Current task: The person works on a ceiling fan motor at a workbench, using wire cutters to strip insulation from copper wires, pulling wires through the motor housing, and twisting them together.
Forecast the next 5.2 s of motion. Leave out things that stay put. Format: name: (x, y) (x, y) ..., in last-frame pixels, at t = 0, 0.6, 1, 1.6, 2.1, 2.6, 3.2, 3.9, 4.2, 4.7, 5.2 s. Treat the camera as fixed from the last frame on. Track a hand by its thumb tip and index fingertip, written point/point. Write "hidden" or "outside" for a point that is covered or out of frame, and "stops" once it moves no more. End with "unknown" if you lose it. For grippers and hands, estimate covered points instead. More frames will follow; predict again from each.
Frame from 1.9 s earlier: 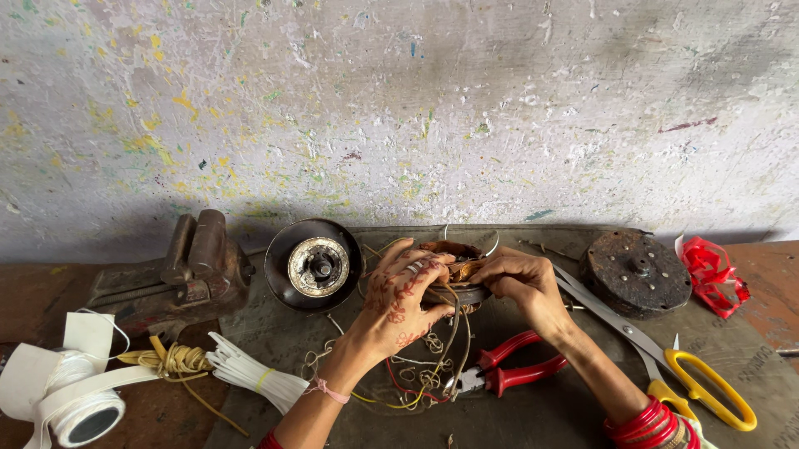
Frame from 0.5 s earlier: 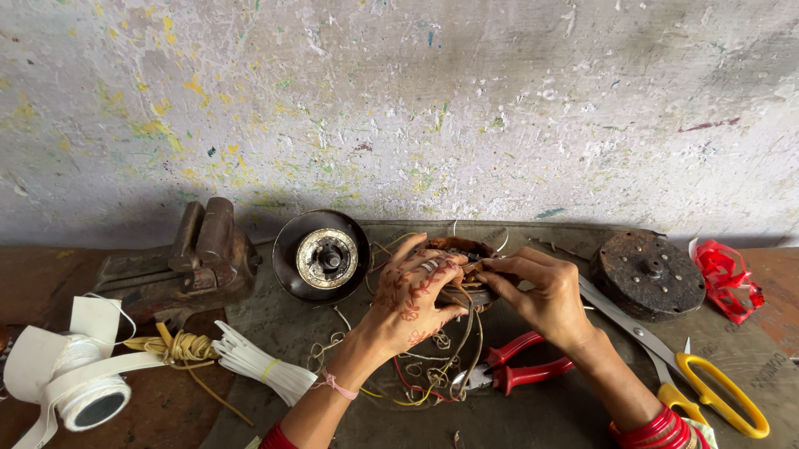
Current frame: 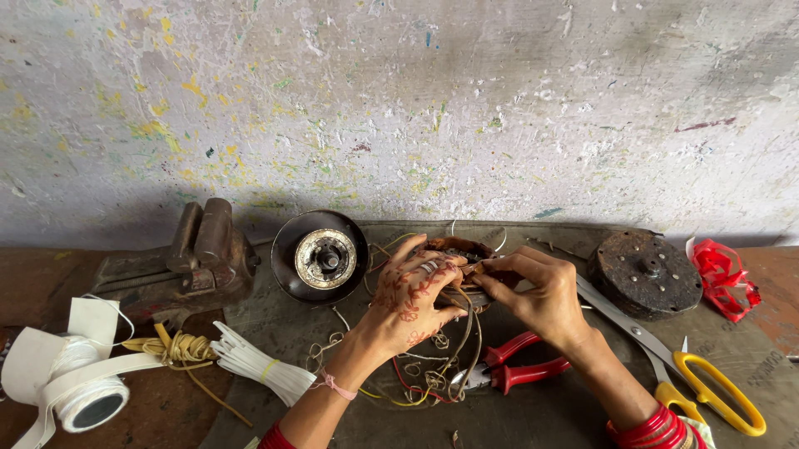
copper-wound fan motor stator: (459, 274) (460, 274) (459, 274) (459, 271) (458, 261) (454, 257) (463, 268) stops
left hand: (463, 315)/(457, 281) (462, 316)/(459, 281) (460, 314)/(459, 276) (466, 306)/(462, 273) (451, 284)/(446, 244) (442, 275)/(432, 239) (459, 295)/(456, 260) (458, 297)/(455, 260) (458, 296)/(455, 260) (453, 289)/(448, 253) (457, 296)/(451, 260)
right hand: (484, 278)/(489, 262) (484, 278)/(492, 266) (491, 265)/(491, 266) (495, 258)/(495, 258) (500, 255)/(492, 240) (496, 256)/(492, 242) (482, 264)/(489, 249) (487, 263)/(488, 248) (491, 263)/(490, 250) (506, 251)/(489, 243) (489, 269)/(475, 247)

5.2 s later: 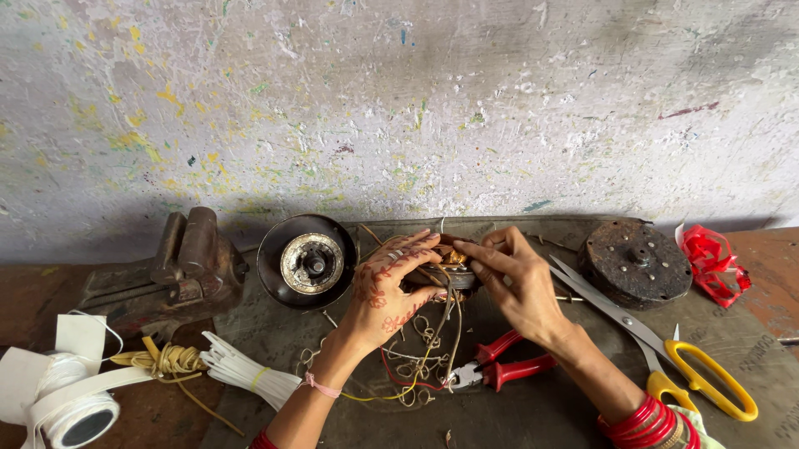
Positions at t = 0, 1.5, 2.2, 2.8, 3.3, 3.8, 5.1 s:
copper-wound fan motor stator: (447, 268) (444, 266) (452, 280) (447, 273) (436, 285) stops
left hand: (443, 295)/(437, 259) (437, 290)/(438, 234) (456, 337)/(467, 257) (462, 335)/(469, 248) (408, 246)/(412, 238) (449, 307)/(440, 287) (430, 316)/(419, 305)
right hand: (476, 266)/(460, 244) (473, 286)/(473, 254) (494, 316)/(508, 280) (500, 290)/(506, 272) (503, 274)/(502, 285) (503, 287)/(499, 296) (537, 359)/(504, 312)

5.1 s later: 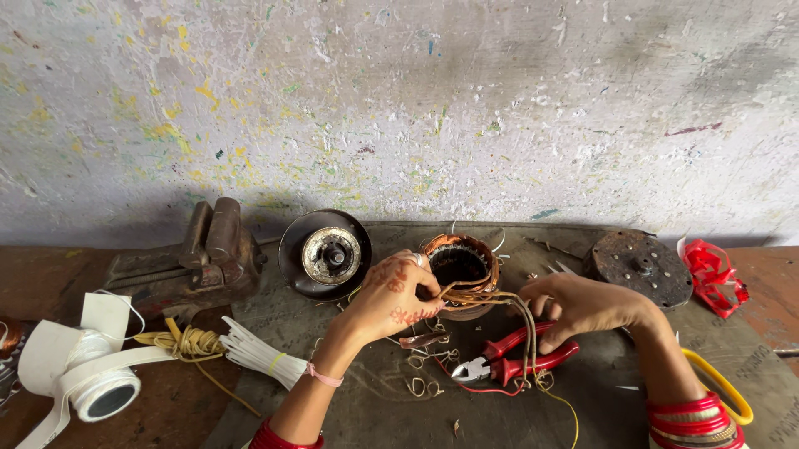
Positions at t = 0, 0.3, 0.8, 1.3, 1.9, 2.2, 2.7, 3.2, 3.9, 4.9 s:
red-handled wire cutters: (509, 358) (508, 359) (545, 342) (552, 342) stops
sleeved yellow lead wire: (437, 296) (432, 280) (411, 290) (380, 262) (385, 220) (387, 200) (384, 231) (389, 241) (386, 237) (388, 262)
left hand: (444, 307)/(433, 297) (436, 285)/(438, 265) (387, 287)/(421, 254) (332, 244)/(375, 214) (293, 197)/(298, 179) (348, 255)/(345, 253) (399, 237)/(402, 227) (400, 247)/(406, 238) (391, 237)/(399, 232) (421, 260)/(418, 257)
right hand: (543, 352)/(511, 309) (543, 385)/(493, 331) (598, 369)/(553, 312) (500, 290)/(496, 262) (442, 243)/(442, 233) (445, 235)/(445, 234) (433, 259)/(434, 241) (435, 259)/(440, 250) (458, 257)/(462, 243) (565, 358)/(551, 329)

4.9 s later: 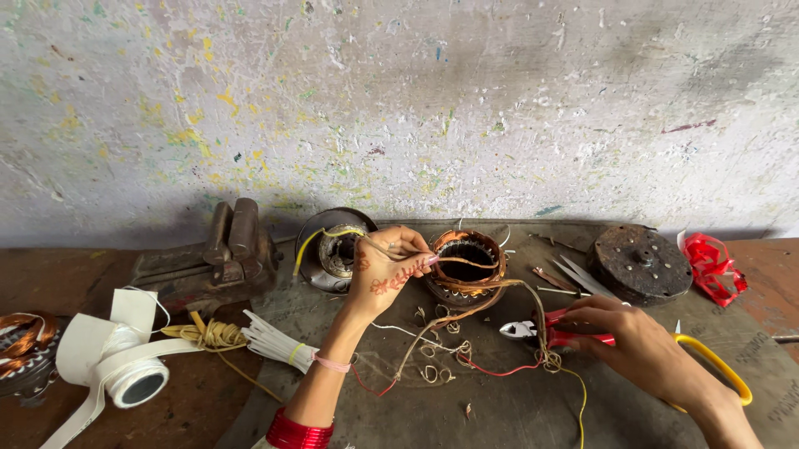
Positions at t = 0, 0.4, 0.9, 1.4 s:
red-handled wire cutters: (556, 331) (556, 331) (552, 337) (607, 294)
left hand: (431, 253)/(427, 251) (418, 257)/(413, 255) (416, 258)/(411, 249) (415, 264)/(412, 263)
right hand: (570, 345)/(556, 318) (587, 357)/(558, 302) (589, 367)/(560, 307) (603, 307)/(596, 316)

